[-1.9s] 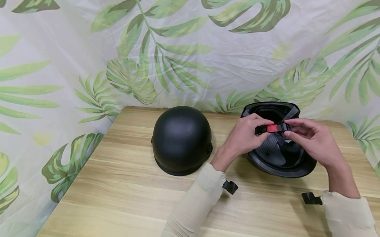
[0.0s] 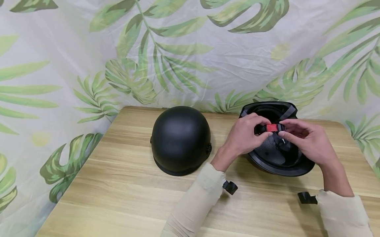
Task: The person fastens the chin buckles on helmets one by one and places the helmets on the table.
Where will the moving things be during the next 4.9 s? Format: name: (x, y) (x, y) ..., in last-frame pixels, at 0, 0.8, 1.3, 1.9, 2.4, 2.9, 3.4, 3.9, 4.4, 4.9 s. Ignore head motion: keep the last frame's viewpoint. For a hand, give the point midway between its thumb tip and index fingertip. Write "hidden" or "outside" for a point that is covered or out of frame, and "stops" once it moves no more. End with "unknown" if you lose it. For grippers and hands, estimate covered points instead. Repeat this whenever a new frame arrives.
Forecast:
black helmet with red chin buckle: (277, 139) (277, 138) (276, 138) (275, 135) (277, 133) (275, 133) (272, 133) (269, 134) stops
left hand: (262, 129) (254, 135) (251, 137) (256, 131) (245, 118) (240, 116) (238, 117) (238, 118) (247, 119) (248, 119)
right hand: (272, 129) (263, 137) (260, 140) (276, 130) (297, 127) (295, 130) (291, 134) (289, 135) (289, 139) (287, 138)

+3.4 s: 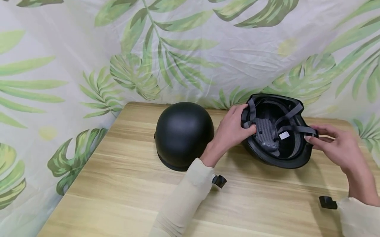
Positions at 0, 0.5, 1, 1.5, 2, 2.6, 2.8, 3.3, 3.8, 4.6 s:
black helmet with red chin buckle: (277, 131) (274, 131) (275, 131) (272, 131) (271, 130) (270, 130) (269, 130) (268, 132) (267, 132) (263, 131)
left hand: (242, 114) (243, 115) (251, 116) (252, 116) (254, 115) (252, 116) (254, 117) (254, 120) (252, 121) (249, 118)
right hand: (297, 132) (294, 133) (294, 137) (292, 136) (288, 138) (291, 139) (290, 140) (286, 143) (284, 145) (279, 149)

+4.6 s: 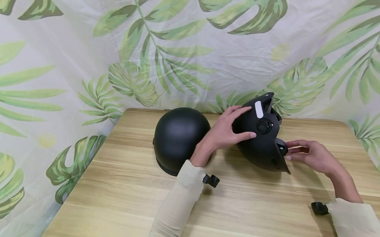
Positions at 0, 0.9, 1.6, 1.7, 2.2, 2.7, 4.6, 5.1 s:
black helmet with red chin buckle: (259, 134) (259, 135) (260, 134) (261, 134) (262, 134) (270, 131) (275, 131) (279, 131)
right hand: (277, 151) (278, 137) (269, 122) (269, 122) (273, 122) (288, 116) unknown

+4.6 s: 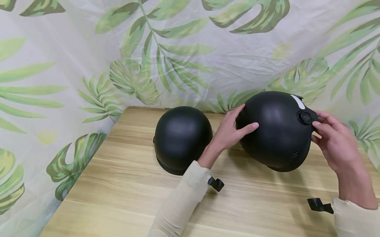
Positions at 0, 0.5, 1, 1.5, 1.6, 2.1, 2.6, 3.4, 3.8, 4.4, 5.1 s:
black helmet with red chin buckle: (275, 130) (279, 131) (282, 132) (277, 132) (277, 132) (276, 133) (278, 135) (277, 137) (277, 138) (275, 140) (275, 144)
left hand: (243, 114) (245, 118) (245, 119) (244, 117) (243, 117) (243, 118) (244, 121) (244, 123) (245, 124) (248, 125) (252, 129)

